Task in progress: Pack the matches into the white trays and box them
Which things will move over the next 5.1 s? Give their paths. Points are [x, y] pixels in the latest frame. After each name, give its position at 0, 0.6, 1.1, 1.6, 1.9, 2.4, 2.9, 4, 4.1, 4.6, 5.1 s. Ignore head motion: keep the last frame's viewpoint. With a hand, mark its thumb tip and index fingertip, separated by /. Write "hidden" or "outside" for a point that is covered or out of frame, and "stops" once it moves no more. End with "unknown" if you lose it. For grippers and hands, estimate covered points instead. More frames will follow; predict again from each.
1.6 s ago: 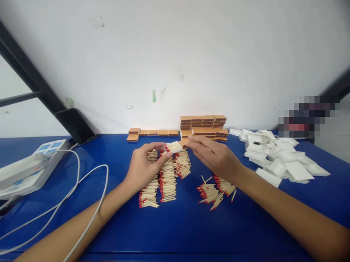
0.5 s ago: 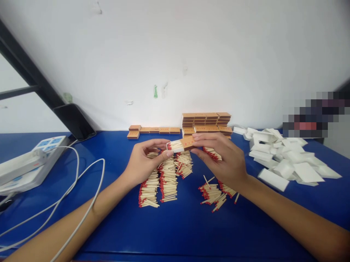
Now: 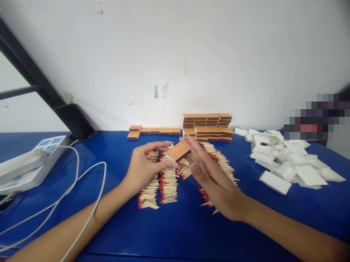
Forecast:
orange matchbox sleeve: [179, 151] [180, 148] [141, 127] [145, 126] stops
white matchbox tray: hidden hidden hidden hidden hidden hidden [269, 137] [181, 158] [179, 157] [180, 158] [185, 170]
red-tipped match: [207, 182] [207, 182] [207, 182] [207, 182] [207, 182] [207, 182] [207, 182] [207, 182] [207, 183] [202, 173] [185, 170]
left hand: [180, 162]/[172, 146] [177, 157]/[172, 145] [139, 130]/[140, 127] [143, 129]/[143, 126] [145, 128]/[146, 129] [157, 138]/[156, 141] [157, 144]/[157, 142] [178, 166]/[176, 151] [177, 165]/[174, 150] [178, 166]/[174, 153] [189, 179]/[185, 164]
right hand: [191, 167]/[188, 137] [190, 162]/[188, 131] [193, 149]/[190, 134] [193, 151]/[188, 144] [200, 143]/[196, 144] [240, 123]/[241, 126] [259, 135]/[269, 137] [211, 181]/[205, 179] [210, 182]/[207, 181] [205, 174]/[210, 175] [191, 171]/[192, 174]

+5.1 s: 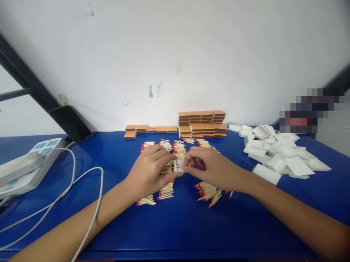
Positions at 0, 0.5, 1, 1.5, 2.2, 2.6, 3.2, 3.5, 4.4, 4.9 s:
white matchbox tray: [180, 166] [179, 158] [175, 156] [175, 157] [175, 155] [174, 155] [175, 156] [175, 157] [182, 169] [183, 169]
small bunch of red-tipped matches: [208, 193] [208, 193] [208, 193] [209, 193] [197, 174] stops
red-tipped match: hidden hidden hidden hidden [193, 197] [194, 194] [200, 181] [200, 182] [185, 166] hidden
left hand: [183, 175]/[180, 160] [178, 167]/[172, 154] [174, 164]/[169, 152] [174, 163]/[170, 152] [173, 163]/[169, 151] [173, 163]/[168, 151] [173, 163]/[169, 152] [175, 164]/[170, 153] [183, 178]/[179, 163] [184, 178]/[182, 162]
right hand: [186, 167]/[187, 170] [202, 144]/[204, 147] [208, 146]/[209, 148] [222, 207]/[215, 198] [196, 178]/[200, 171] [200, 195]/[207, 198] [207, 182]/[216, 184] [212, 188]/[215, 188] [192, 170]/[193, 171] [187, 166]/[191, 168]

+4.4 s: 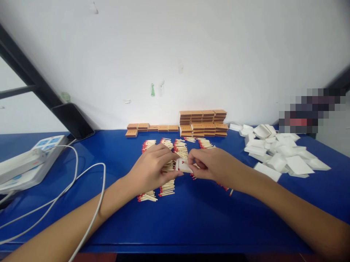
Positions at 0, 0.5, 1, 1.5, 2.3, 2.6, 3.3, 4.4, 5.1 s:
white matchbox tray: [183, 166] [184, 166] [183, 165] [178, 157] stops
left hand: [184, 175]/[181, 160] [185, 175]/[183, 160] [185, 175]/[183, 160] [178, 164]/[174, 152] [178, 165]/[176, 152] stops
right hand: [193, 168]/[194, 169] [188, 164]/[192, 165] [188, 163]/[191, 167] [205, 178]/[210, 182] [204, 178]/[205, 180] [203, 179]/[208, 183] [203, 182]/[208, 183] [205, 174]/[204, 177] [208, 177]/[212, 180]

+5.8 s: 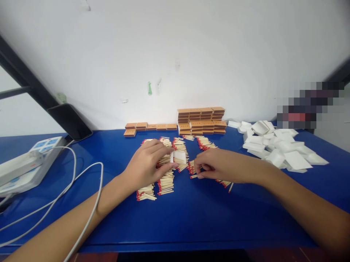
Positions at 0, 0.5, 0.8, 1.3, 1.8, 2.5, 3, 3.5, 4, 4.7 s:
red-tipped match: [194, 177] [188, 162] [184, 163] hidden hidden hidden hidden hidden hidden hidden
red-tipped match: hidden hidden hidden hidden [195, 173] [195, 173] [196, 175] [197, 175] [182, 162] hidden
left hand: [178, 166]/[175, 152] [180, 167]/[178, 154] [184, 173]/[182, 156] [179, 163]/[174, 150] [179, 163]/[175, 150] [178, 164]/[177, 150] [178, 164]/[176, 151] [178, 165]/[176, 151] [185, 170]/[181, 155] [177, 159]/[172, 147]
right hand: [201, 176]/[204, 178] [191, 161]/[196, 164] [187, 162]/[191, 165] [201, 170]/[199, 175] [200, 170]/[199, 176] [200, 171]/[201, 174] [200, 174]/[203, 176] [201, 173]/[202, 176] [184, 161]/[188, 165] [198, 166]/[198, 167]

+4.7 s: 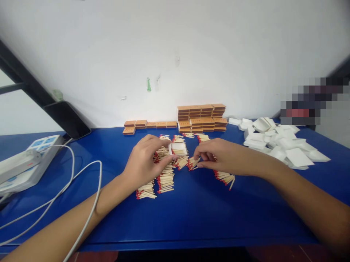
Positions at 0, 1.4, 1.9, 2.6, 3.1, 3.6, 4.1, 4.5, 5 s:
white matchbox tray: [177, 148] [182, 157] [181, 152] [178, 149] [185, 160] [180, 153] [180, 154] [183, 157] [179, 151]
red-tipped match: hidden hidden hidden hidden [198, 172] [196, 174] [196, 171] [185, 156] hidden
left hand: [177, 157]/[172, 144] [184, 167]/[182, 151] [180, 160]/[176, 147] [177, 157]/[172, 144] [186, 170]/[183, 153] [179, 160]/[176, 147] [179, 161]/[176, 148] [184, 167]/[181, 152] [179, 159]/[174, 146]
right hand: [198, 163]/[198, 165] [185, 158]/[190, 162] [190, 152]/[194, 157] [200, 165]/[202, 168] [187, 157]/[192, 161] [200, 171]/[201, 168] [201, 170]/[207, 173] [189, 156]/[193, 161] [202, 161]/[203, 165]

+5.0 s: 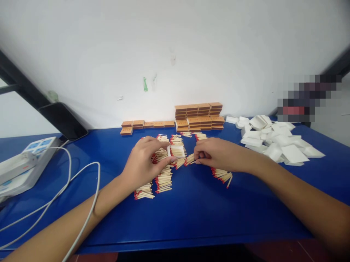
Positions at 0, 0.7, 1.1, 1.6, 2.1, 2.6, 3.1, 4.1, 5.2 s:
red-tipped match: hidden [191, 166] [191, 166] [190, 166] [182, 153] hidden hidden hidden hidden
right hand: [200, 160]/[201, 164] [195, 164]/[196, 166] [194, 164]/[196, 166] [196, 163]/[198, 168] [186, 153]/[191, 157] [192, 152]/[193, 155] [200, 163]/[198, 167] [191, 159]/[194, 161] [196, 162]/[194, 164]

